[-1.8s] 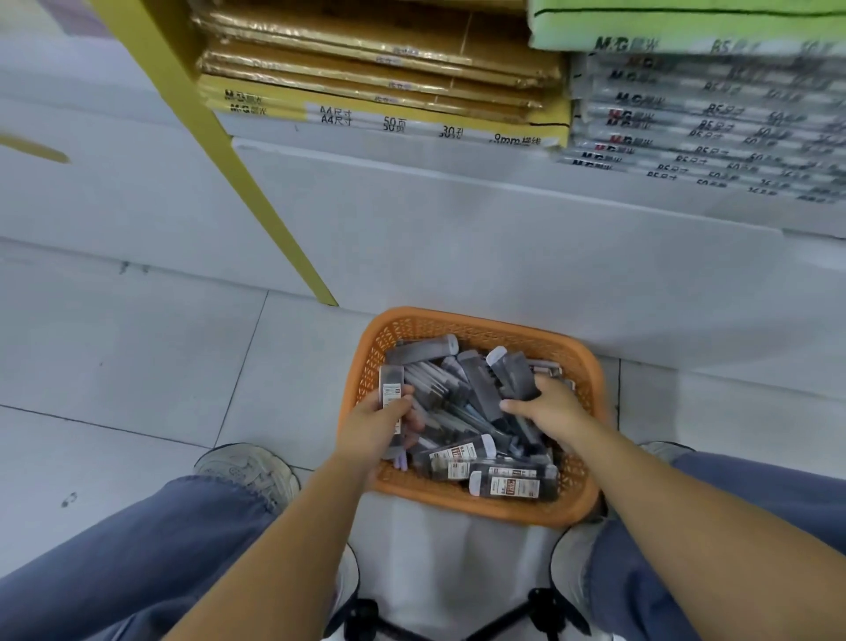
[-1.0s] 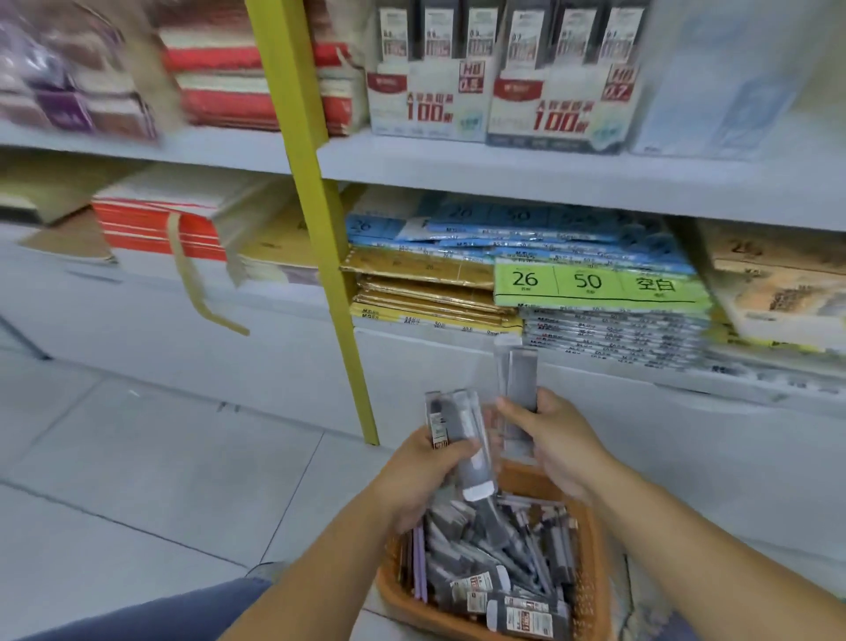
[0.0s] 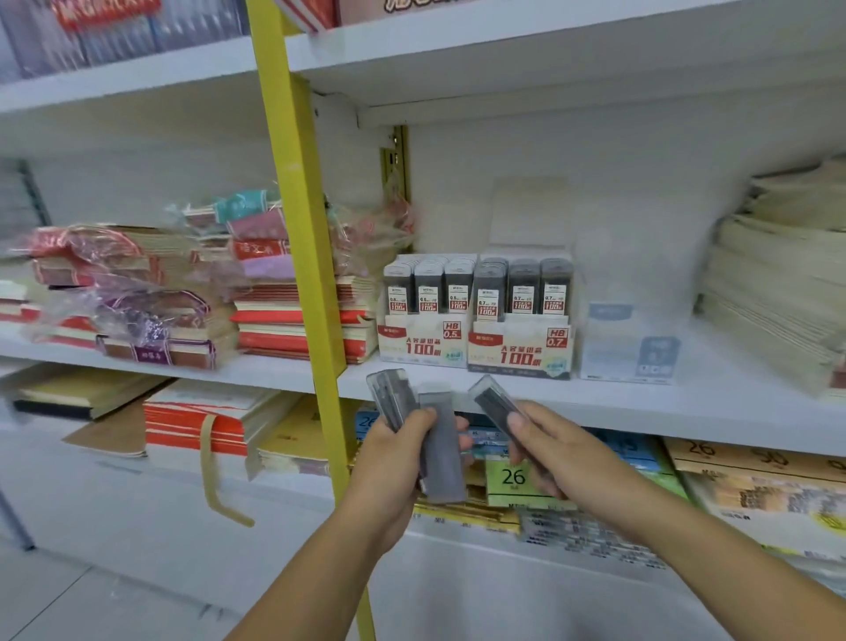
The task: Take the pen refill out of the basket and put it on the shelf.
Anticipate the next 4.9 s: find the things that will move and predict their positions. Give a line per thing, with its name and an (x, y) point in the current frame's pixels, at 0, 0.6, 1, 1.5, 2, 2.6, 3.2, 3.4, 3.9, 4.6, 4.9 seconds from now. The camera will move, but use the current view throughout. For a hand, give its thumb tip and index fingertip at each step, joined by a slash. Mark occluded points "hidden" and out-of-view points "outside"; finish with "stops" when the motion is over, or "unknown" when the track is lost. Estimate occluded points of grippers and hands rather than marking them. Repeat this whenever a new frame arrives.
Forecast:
pencil lead refill case with grey cap: (502, 412) (494, 411) (520, 299) stops
pencil lead refill case with white cap: (442, 447) (420, 439) (417, 411) (433, 382) (461, 386) (497, 377) (471, 248) (450, 265) (446, 288) stops
pencil lead refill case with white cap: hidden hidden hidden hidden (442, 370) (447, 401) (409, 367) (390, 358) (404, 372) (449, 383) (466, 408)
pencil lead refill case with grey cap: hidden hidden hidden hidden hidden hidden hidden hidden (374, 376) (374, 401) (390, 390)
pencil lead refill case with grey cap: (387, 403) (384, 397) (379, 369) (399, 356) (415, 364) (424, 388) (384, 368) (366, 363) (364, 363) (357, 382) (376, 380)
left hand: (434, 407)/(444, 399) (444, 407)/(438, 395) (429, 368)/(432, 380) (444, 366)/(455, 366) (463, 369)/(476, 353) (474, 418)/(467, 386) (419, 362)/(427, 370) (400, 353)/(406, 357) (408, 363)/(420, 351) (419, 401)/(417, 380) (427, 387)/(427, 375)
right hand: (505, 410)/(494, 429) (505, 430)/(503, 386) (546, 290)/(554, 270) (520, 282)/(519, 263) (470, 339)/(455, 312) (510, 346)/(505, 316) (493, 231)/(492, 204) (455, 242)/(445, 227) (454, 261)/(449, 254) (475, 386)/(468, 351) (451, 400)/(435, 362)

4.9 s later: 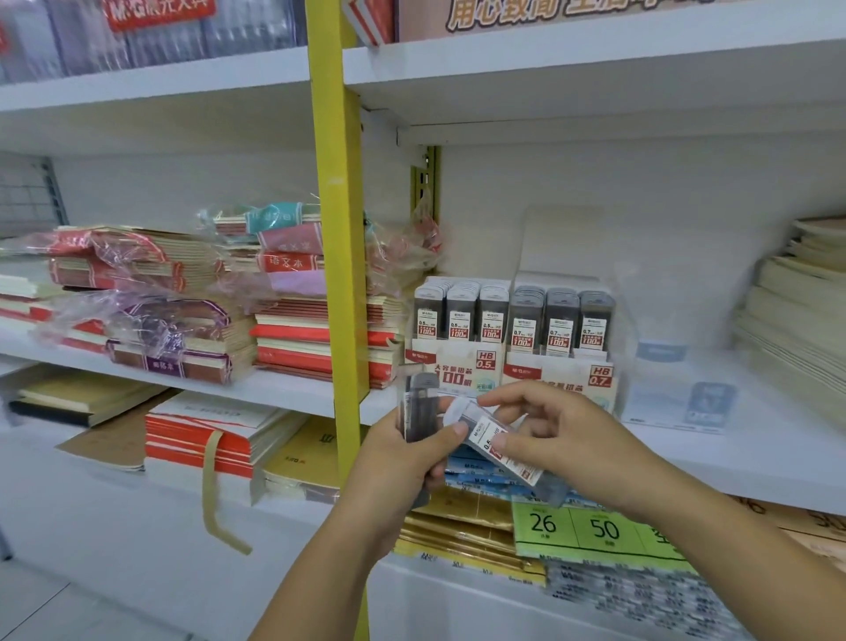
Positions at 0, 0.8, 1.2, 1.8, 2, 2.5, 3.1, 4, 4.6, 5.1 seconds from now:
pencil lead refill case with white cap: (502, 447) (494, 306) (492, 319) stops
pencil lead refill case with grey cap: (423, 423) (415, 407) (433, 407) (517, 410) (513, 422) (593, 298) (591, 324) (599, 323) hidden hidden
pencil lead refill case with grey cap: (407, 410) (385, 381) (399, 387) (460, 429) (452, 426) (451, 405) (461, 405) (503, 423) (594, 271) (555, 303)
left hand: (462, 421)/(461, 408) (415, 380)/(425, 361) (434, 386)/(441, 372) (510, 437)/(506, 421) (506, 454)/(493, 421) (469, 403)/(471, 412) (476, 398)/(489, 400) (471, 413)/(469, 392) (501, 394)/(482, 334) (507, 399)/(487, 339)
right hand: (490, 438)/(476, 396) (484, 291)/(484, 266) (498, 297)/(492, 278) (514, 383)/(513, 371) (528, 377)/(522, 359) (618, 272)/(630, 252) (561, 303)/(560, 287) (531, 443)/(537, 430) (590, 279)/(612, 197) (562, 287)/(557, 257)

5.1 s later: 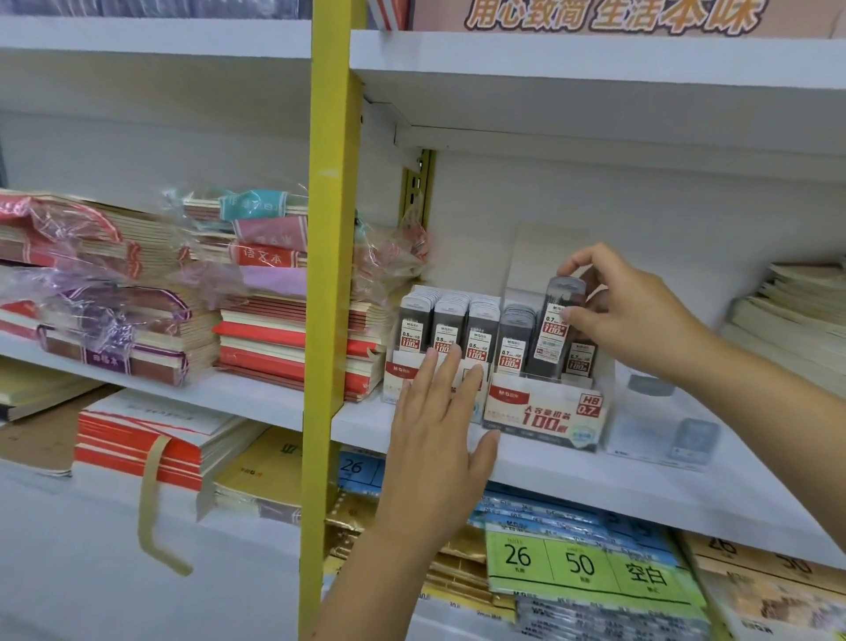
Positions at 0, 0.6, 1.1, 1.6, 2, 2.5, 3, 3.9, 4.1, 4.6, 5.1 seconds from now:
pencil lead refill case with grey cap: (554, 328) (550, 350) hidden hidden hidden hidden hidden (556, 352) (556, 352) (556, 352) hidden
pencil lead refill case with grey cap: hidden hidden hidden hidden hidden outside outside (523, 620) (533, 522) (539, 461) (633, 314)
pencil lead refill case with white cap: hidden hidden outside outside outside outside outside outside (529, 588) (451, 487) (451, 456)
pencil lead refill case with grey cap: hidden hidden hidden hidden hidden hidden hidden outside (440, 558) (396, 438) (407, 414)
left hand: (494, 424)/(476, 358) (492, 429)/(480, 361) outside outside outside outside outside (504, 618)/(510, 596) (504, 524)/(493, 494) (443, 433)/(449, 423) (458, 405)/(463, 405)
right hand: (556, 310)/(556, 279) (555, 325)/(539, 303) outside outside outside outside outside outside/(497, 597) (522, 549)/(515, 495) (554, 465)/(553, 437) (658, 299)/(690, 287)

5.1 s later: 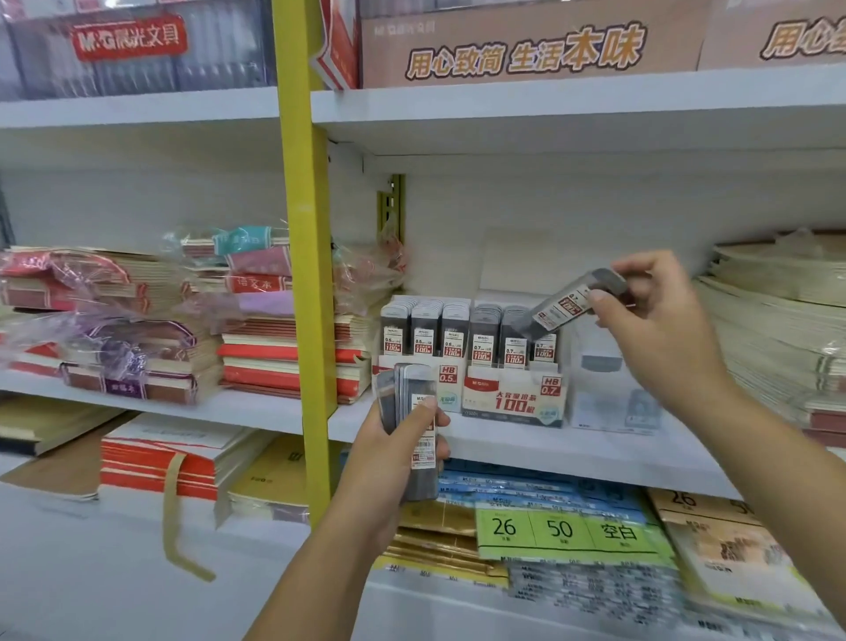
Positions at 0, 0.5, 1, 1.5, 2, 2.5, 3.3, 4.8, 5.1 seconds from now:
pencil lead refill case with grey cap: (568, 304) (514, 338) stops
pencil lead refill case with white cap: (420, 434) (434, 416) (466, 430) (500, 404) (453, 302) (446, 332) stops
pencil lead refill case with white cap: hidden hidden (450, 400) (460, 447) (383, 403) (387, 414) (434, 423) (390, 343) (390, 343)
pencil lead refill case with white cap: hidden hidden hidden (448, 401) (368, 388) (371, 395) (369, 402) (405, 391) (418, 409)
pencil lead refill case with grey cap: (389, 407) (399, 393) (426, 403) (428, 408) (351, 394) (348, 401) (341, 404) (352, 432) (340, 428)
left hand: (432, 395)/(437, 395) (445, 384)/(443, 378) (483, 403)/(479, 391) (474, 406)/(476, 396) (384, 379)/(393, 376) (395, 400)/(393, 375) (391, 406)/(393, 400) (393, 417)/(399, 399) (376, 408)/(393, 418)
right hand: (588, 290)/(608, 277) (511, 325)/(505, 310) (475, 388)/(470, 375) (515, 376)/(512, 355) (460, 285)/(457, 270) (445, 312)/(441, 297) (444, 428)/(438, 409) (421, 365)/(416, 340) (436, 407)/(418, 394)

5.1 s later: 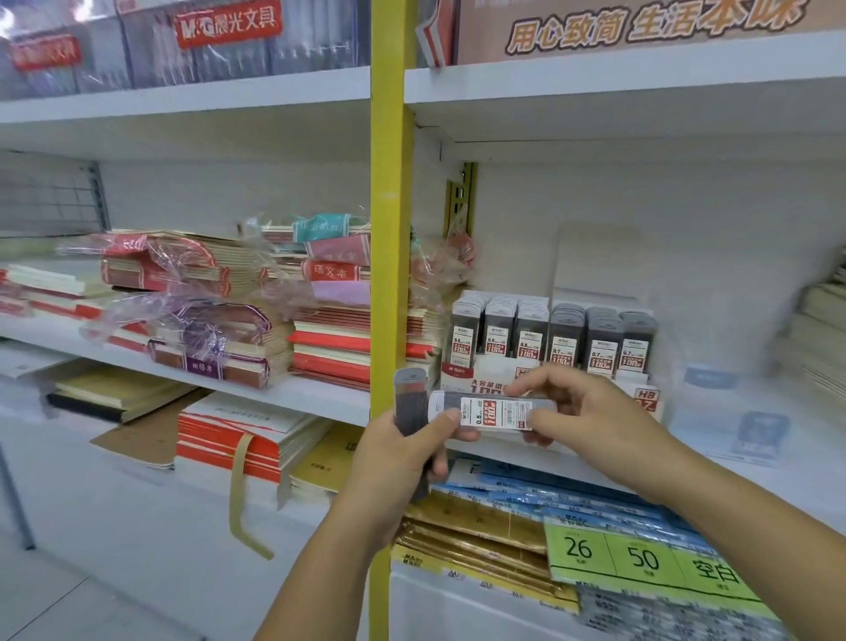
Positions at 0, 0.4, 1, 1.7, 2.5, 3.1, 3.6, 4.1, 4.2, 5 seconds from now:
pencil lead refill case with white cap: (494, 412) (506, 332) (491, 328) stops
pencil lead refill case with grey cap: (412, 426) (397, 405) (407, 413) (496, 414) (668, 312) (638, 350) hidden hidden hidden hidden
left hand: (451, 408)/(468, 420) (412, 383)/(424, 385) (418, 393)/(426, 391) (473, 431)/(486, 417) (578, 432)/(563, 364) (584, 435)/(567, 365) outside outside outside outside
right hand: (517, 413)/(500, 397) (498, 340)/(499, 262) (461, 319)/(457, 290) (512, 384)/(503, 374) (676, 290)/(685, 266) (637, 316)/(631, 311) outside outside outside outside

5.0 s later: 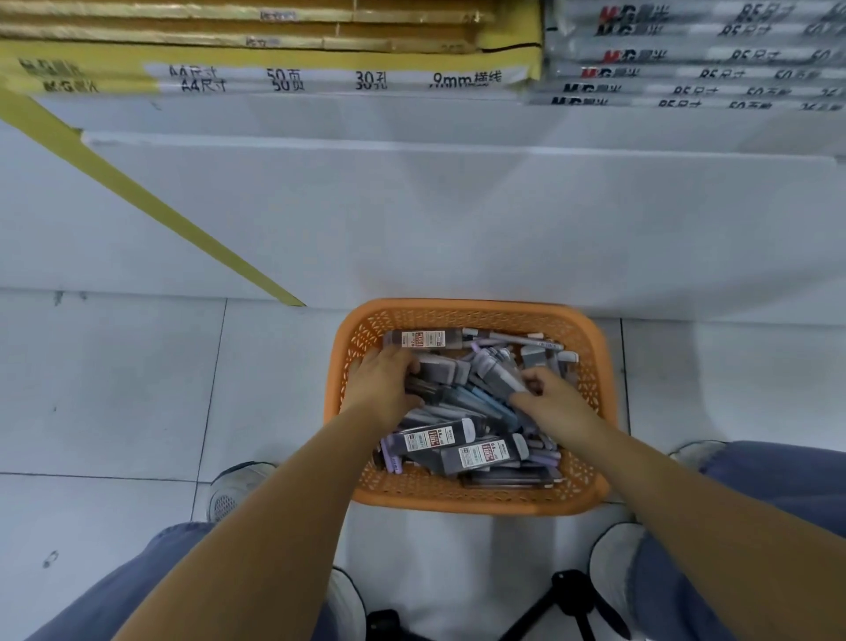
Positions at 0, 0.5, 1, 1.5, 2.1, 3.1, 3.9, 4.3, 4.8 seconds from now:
pencil lead refill case with grey cap: (502, 377) (496, 347) (509, 326) hidden hidden hidden hidden hidden hidden
bunch of pencil lead refill cases: (430, 370) (409, 359) (376, 354) hidden hidden hidden hidden hidden hidden
left hand: (420, 395)/(418, 363) (418, 337)/(422, 328) (483, 300)/(478, 269) unknown
right hand: (509, 394)/(511, 381) (501, 352)/(490, 320) (477, 313)/(432, 252) unknown

